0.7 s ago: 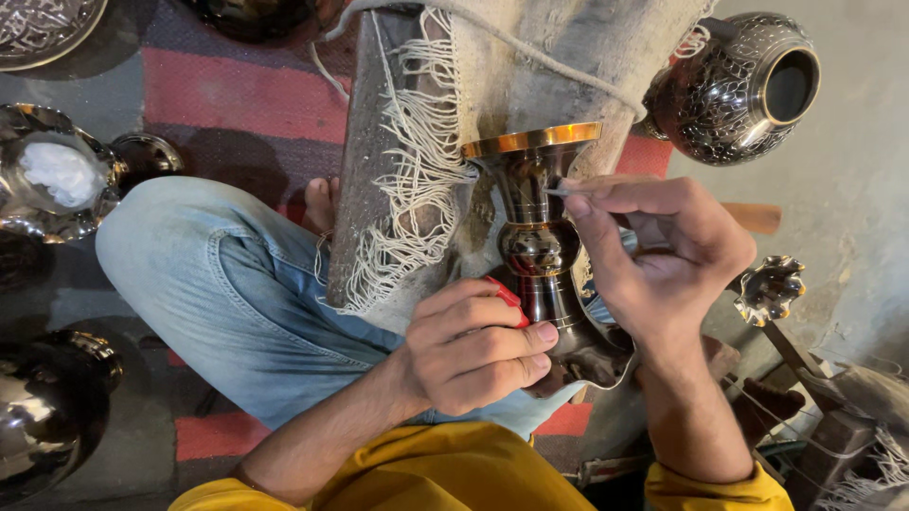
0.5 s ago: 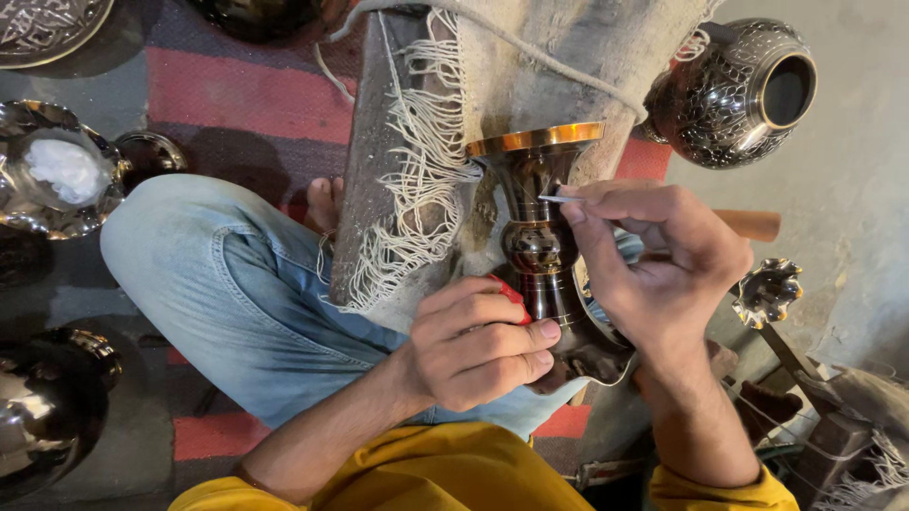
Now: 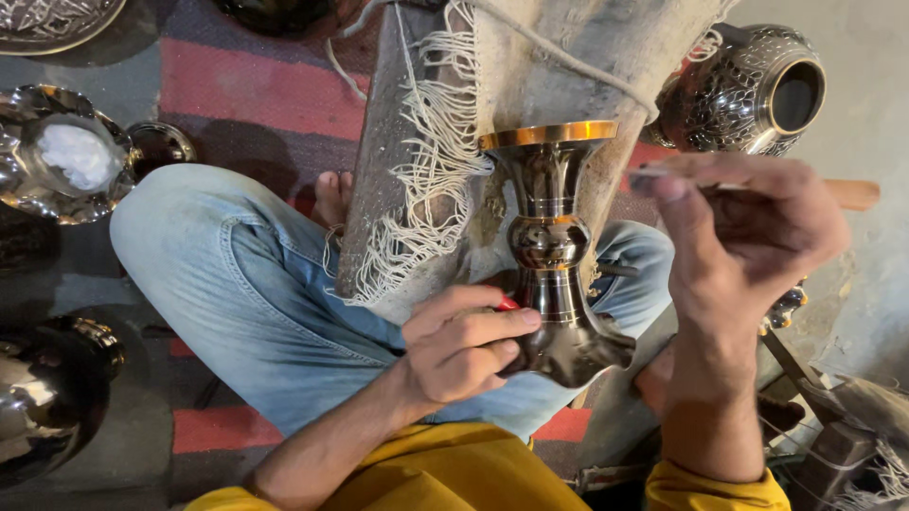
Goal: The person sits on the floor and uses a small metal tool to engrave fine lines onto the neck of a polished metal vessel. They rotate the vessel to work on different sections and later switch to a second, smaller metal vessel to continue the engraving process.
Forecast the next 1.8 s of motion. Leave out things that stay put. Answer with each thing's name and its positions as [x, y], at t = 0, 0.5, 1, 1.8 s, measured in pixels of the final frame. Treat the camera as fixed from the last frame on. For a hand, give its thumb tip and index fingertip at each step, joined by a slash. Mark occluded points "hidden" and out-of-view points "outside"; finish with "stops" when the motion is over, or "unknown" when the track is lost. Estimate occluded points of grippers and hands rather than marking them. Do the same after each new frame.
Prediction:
engraving tool with wooden handle: [753, 186] [689, 219] [675, 238] [695, 218]
left hand: [524, 343]/[500, 344] [503, 340]/[478, 347] stops
right hand: [665, 173]/[681, 176] [590, 165]/[599, 190] [582, 166]/[590, 183] [584, 186]/[597, 196]

